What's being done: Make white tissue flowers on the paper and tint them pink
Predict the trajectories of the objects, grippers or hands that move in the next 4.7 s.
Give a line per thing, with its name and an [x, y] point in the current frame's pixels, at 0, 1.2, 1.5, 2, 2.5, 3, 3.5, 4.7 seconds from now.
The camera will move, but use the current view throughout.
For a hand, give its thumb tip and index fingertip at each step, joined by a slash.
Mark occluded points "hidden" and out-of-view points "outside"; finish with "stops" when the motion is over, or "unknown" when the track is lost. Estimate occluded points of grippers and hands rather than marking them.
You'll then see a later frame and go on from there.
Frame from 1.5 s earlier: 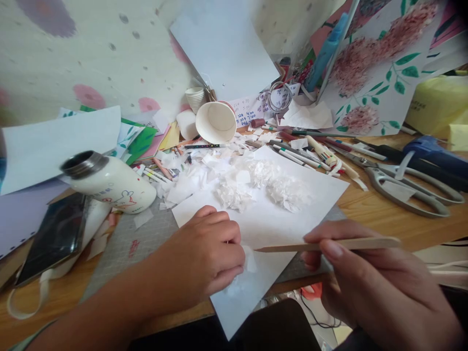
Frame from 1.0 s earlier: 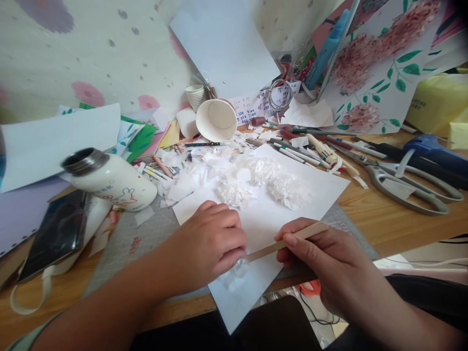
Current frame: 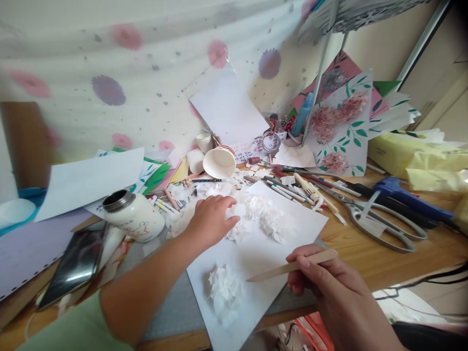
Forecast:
pointed wooden craft stick: [294, 266] [278, 286] [272, 297] [286, 275] [278, 271] [305, 269] [307, 270] [270, 302]
small white tissue square: [234, 211] [231, 300] [232, 300] [238, 291] hidden hidden hidden hidden
small white tissue square: hidden hidden hidden hidden hidden hidden [214, 221] [238, 290]
left hand: [236, 216]/[236, 207] [229, 299]/[230, 309] [225, 293]/[229, 304] [227, 285]/[230, 293] [220, 254]/[223, 258] [215, 214]/[227, 211] [221, 218]/[223, 223] [229, 291]/[227, 305]
right hand: [297, 253]/[293, 265] [271, 283]/[263, 287] [263, 296]/[257, 310] [279, 270]/[275, 280] [277, 265]/[276, 275] [309, 259]/[306, 276] [310, 262]/[309, 276] [263, 303]/[253, 312]

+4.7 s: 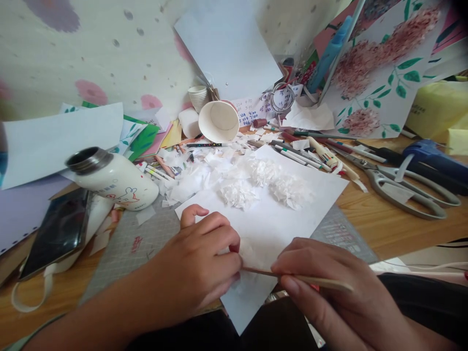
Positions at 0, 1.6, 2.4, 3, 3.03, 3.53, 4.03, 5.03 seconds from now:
pointed wooden craft stick: [295, 278] hidden [305, 262] [295, 247] [295, 246] [339, 227] [356, 230] [294, 275]
small white tissue square: hidden hidden hidden hidden hidden hidden [209, 187] [243, 258]
left hand: [236, 261]/[234, 274] [233, 276]/[238, 283] [232, 279]/[239, 283] [230, 283]/[241, 284] [230, 282]/[242, 284] [206, 199]/[211, 202] [214, 182]/[219, 190] [231, 253]/[232, 258]

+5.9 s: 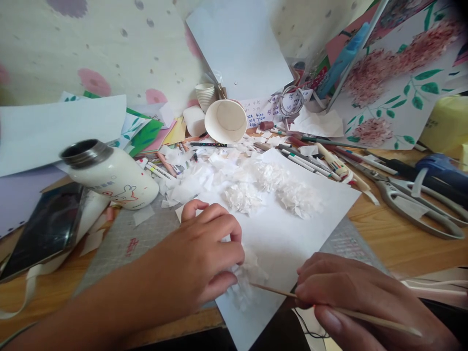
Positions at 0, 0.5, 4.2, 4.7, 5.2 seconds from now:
pointed wooden craft stick: [333, 308] [333, 305] hidden [366, 284] [356, 273]
small white tissue square: hidden hidden [206, 201] [251, 265] [248, 272]
left hand: [235, 267]/[231, 272] [237, 275]/[234, 278] [204, 187]/[210, 189] [248, 268]/[243, 279] [249, 251]/[239, 257]

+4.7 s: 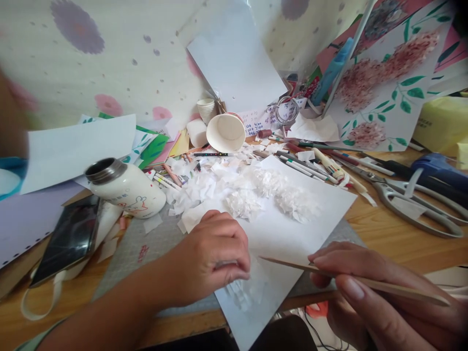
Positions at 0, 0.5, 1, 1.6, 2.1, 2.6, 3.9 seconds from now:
pointed wooden craft stick: [351, 279] [342, 270] [333, 290] [307, 304] [331, 283] hidden [301, 265]
small white tissue square: [252, 267] [249, 273] [253, 276] [254, 275] [256, 273] [264, 268] [255, 278]
left hand: [250, 269]/[245, 280] [250, 254]/[240, 259] [251, 260]/[246, 265] [254, 257]/[249, 268] [235, 264]/[242, 271] [237, 269]/[248, 268] [242, 266]/[243, 278]
right hand: [333, 278]/[316, 260] [326, 275]/[314, 265] [317, 290]/[304, 283] [299, 294]/[284, 303] [315, 286]/[305, 290] unknown

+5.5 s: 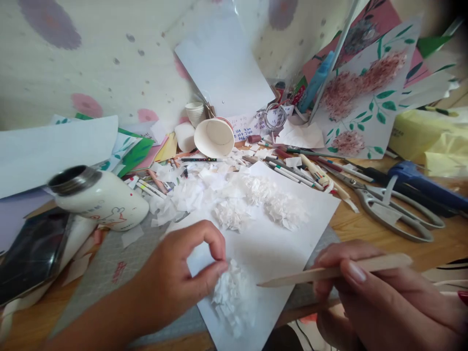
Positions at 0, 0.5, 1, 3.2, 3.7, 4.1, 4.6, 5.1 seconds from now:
pointed wooden craft stick: hidden [318, 281] hidden hidden hidden hidden [298, 291] [268, 258]
small white tissue square: hidden hidden hidden hidden [190, 214] [245, 282] [241, 285] [235, 288]
left hand: [221, 263]/[219, 265] [225, 261]/[224, 280] [209, 248]/[207, 266] [178, 205]/[181, 208] [189, 207]/[194, 211] [229, 275]/[235, 293] [228, 279]/[231, 292] [218, 253]/[229, 263]

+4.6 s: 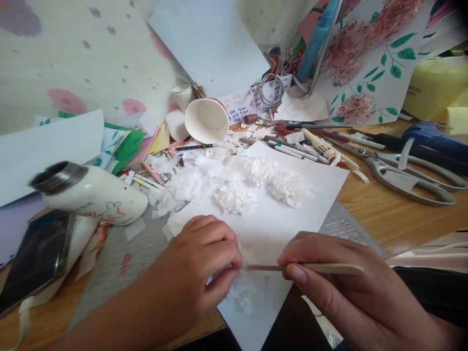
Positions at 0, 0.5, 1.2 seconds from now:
pointed wooden craft stick: [306, 268] [271, 237] [338, 236]
small white tissue square: [246, 267] [239, 270] [266, 268]
left hand: [232, 262]/[237, 275] [220, 238]/[232, 246] [227, 267]/[230, 255]
right hand: [287, 269]/[287, 286] [265, 230]/[268, 244] [340, 220]/[335, 235]

